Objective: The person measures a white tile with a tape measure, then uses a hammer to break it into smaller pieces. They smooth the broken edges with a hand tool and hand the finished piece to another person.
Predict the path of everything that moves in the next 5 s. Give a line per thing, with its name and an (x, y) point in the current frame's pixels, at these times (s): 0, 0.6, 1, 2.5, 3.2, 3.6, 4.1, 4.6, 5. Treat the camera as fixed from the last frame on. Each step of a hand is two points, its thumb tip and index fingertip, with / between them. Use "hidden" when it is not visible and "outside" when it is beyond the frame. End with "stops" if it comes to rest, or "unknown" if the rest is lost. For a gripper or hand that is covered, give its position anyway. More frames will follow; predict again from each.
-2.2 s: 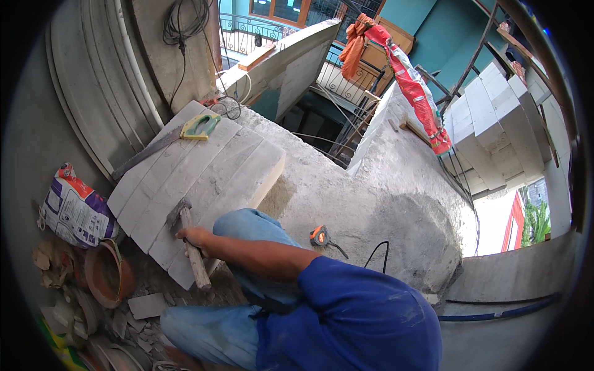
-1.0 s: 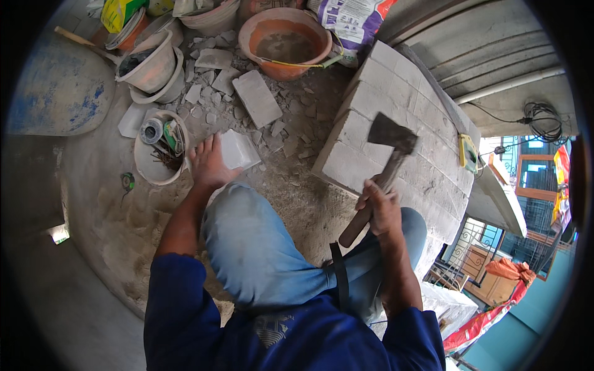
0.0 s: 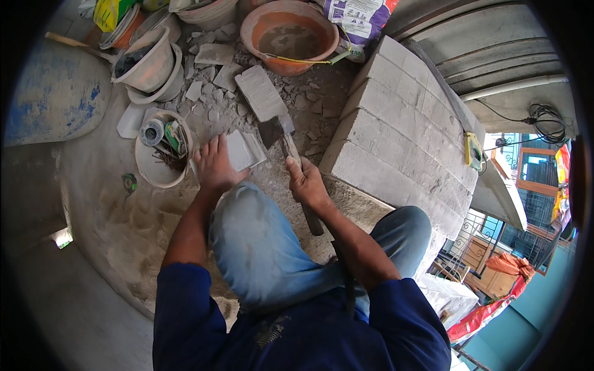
hatchet with wooden handle: (293, 161) (284, 142) (275, 150) (286, 134) (282, 177) (280, 175) (305, 186) (314, 198) (316, 201)
notched white concrete block: (241, 152) (240, 153) (239, 153) (240, 153) (238, 151) (238, 151) (244, 167) (246, 173) (249, 175)
left hand: (243, 169)/(220, 132) (244, 170)/(220, 132) (243, 171)/(219, 133) (244, 172)/(221, 133) (245, 170)/(223, 132) (245, 170)/(223, 132) (255, 184)/(233, 150) (275, 203)/(270, 185) (274, 184)/(265, 175)
right hand: (288, 159)/(289, 171) (277, 142)/(279, 154) (268, 144)/(275, 157) (278, 134)/(278, 145) (278, 174)/(284, 180) (273, 175)/(285, 180) (291, 188)/(301, 193) (302, 195)/(310, 204) (302, 203)/(313, 210)

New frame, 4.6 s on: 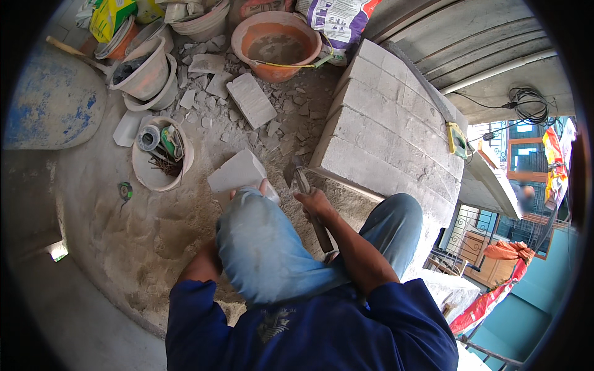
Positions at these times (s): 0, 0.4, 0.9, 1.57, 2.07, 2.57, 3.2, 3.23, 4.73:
hatchet with wooden handle: (306, 195) (308, 199) (291, 194) (303, 196) (299, 171) (293, 175) (286, 177) (284, 176) (294, 176)
notched white concrete block: (239, 174) (243, 176) (250, 181) (254, 177) (245, 154) stops
left hand: (269, 201)/(263, 185) (267, 183)/(258, 175) (239, 159)/(238, 156) (251, 189)/(237, 169) (250, 170)/(228, 130) stops
right hand: (295, 192)/(303, 201) (295, 200)/(306, 208) (284, 204)/(300, 208) (291, 205)/(303, 208) (286, 181)/(294, 180) (281, 184)/(287, 182) (277, 189)/(284, 185) (277, 186)/(283, 183) (278, 184)/(284, 173)

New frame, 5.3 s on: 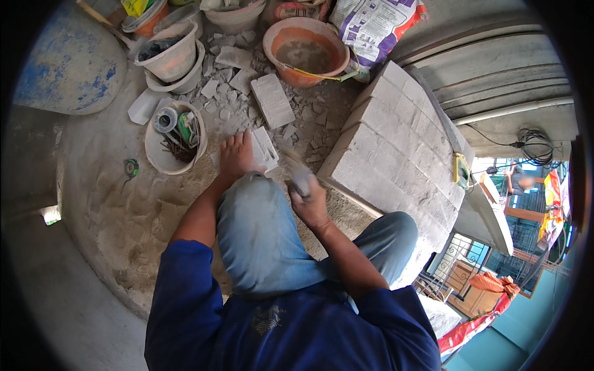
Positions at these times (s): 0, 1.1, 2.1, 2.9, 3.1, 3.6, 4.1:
hatchet with wooden handle: (300, 179) (302, 168) (334, 106) (296, 163) (330, 122) (336, 143) (325, 155)
right hand: (286, 184)/(295, 180) (287, 180)/(295, 174) (324, 120)/(312, 127) (292, 152)/(298, 169) (321, 136)/(311, 149) (320, 158)/(312, 167) (308, 168)/(306, 172)

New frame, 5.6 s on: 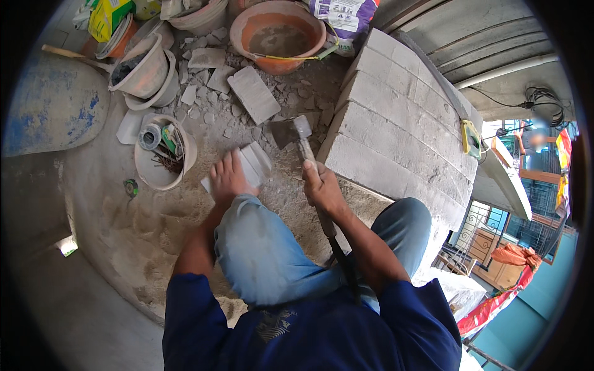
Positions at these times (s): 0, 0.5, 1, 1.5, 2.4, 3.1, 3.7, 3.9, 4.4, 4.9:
hatchet with wooden handle: (310, 167) (301, 184) (296, 183) (304, 198) (301, 200) (307, 192) (303, 198) (319, 173) (309, 174) (293, 160)
left hand: (256, 179)/(235, 149) (265, 193)/(258, 177) (260, 189)/(255, 177) (259, 187)/(256, 176) (262, 191)/(254, 174) (257, 182)/(254, 172) (255, 189)/(248, 171) (262, 191)/(250, 165) (248, 175)/(230, 138) (248, 176)/(229, 139)
right hand: (305, 162)/(306, 181) (297, 180)/(303, 193) (290, 175)/(300, 190) (303, 202)/(307, 211) (301, 206)/(308, 211) (303, 202)/(304, 209) (300, 194)/(303, 209) (308, 180)/(305, 189) (301, 173)/(300, 186) (286, 156)/(289, 175)

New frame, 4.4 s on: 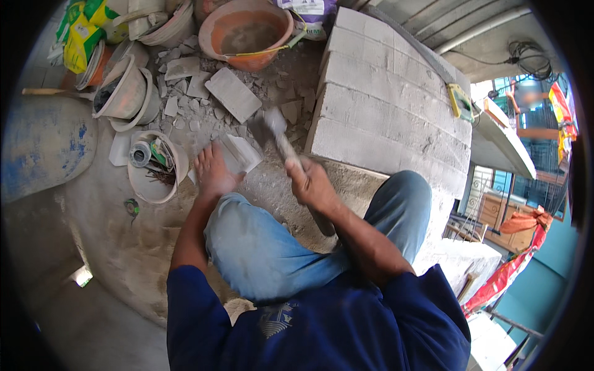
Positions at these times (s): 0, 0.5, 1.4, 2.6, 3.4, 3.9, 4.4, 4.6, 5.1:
hatchet with wooden handle: (291, 161) (275, 153) (291, 181) (271, 125) (281, 166) (309, 190) stops
notched white concrete block: (236, 156) (233, 158) (233, 155) (225, 154) (224, 155) (235, 153) (254, 160) (328, 213) (454, 313)
left hand: (240, 174)/(216, 140) (239, 175)/(215, 142) (235, 172)/(213, 136) (226, 155)/(206, 118) (228, 161)/(206, 124) (239, 166)/(212, 130) (227, 145)/(207, 123) (252, 204)/(231, 139) (447, 338)/(428, 201)
right hand: (287, 162)/(291, 176) (271, 148)/(279, 167) (281, 172)/(291, 187) (269, 127)/(270, 146) (268, 154)/(277, 169) (318, 185)/(319, 174) (354, 265)/(350, 258) (425, 293)/(411, 284) (470, 325)/(458, 318)

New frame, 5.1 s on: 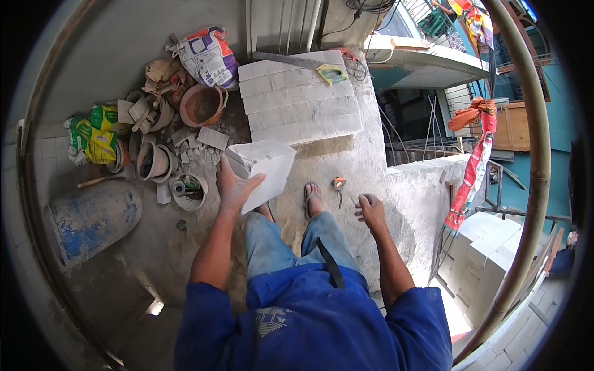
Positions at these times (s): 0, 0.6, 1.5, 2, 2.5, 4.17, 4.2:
notched white concrete block: (261, 172) (219, 169) (259, 123) (258, 123) (261, 129) stops
hand saw with yellow handle: (303, 64) (303, 64) (308, 66) (299, 79) (278, 97) (260, 102) (255, 104)
left hand: (257, 177)/(225, 155) (224, 177)/(203, 156) (265, 134)/(245, 115) (267, 130)/(242, 120) (274, 132)/(246, 128) stops
right hand: (359, 196)/(359, 197) (347, 210)/(351, 215) (327, 87)/(335, 81) (325, 103)/(333, 109) (328, 120)/(336, 114) (304, 110)/(308, 106) (297, 112)/(302, 108)

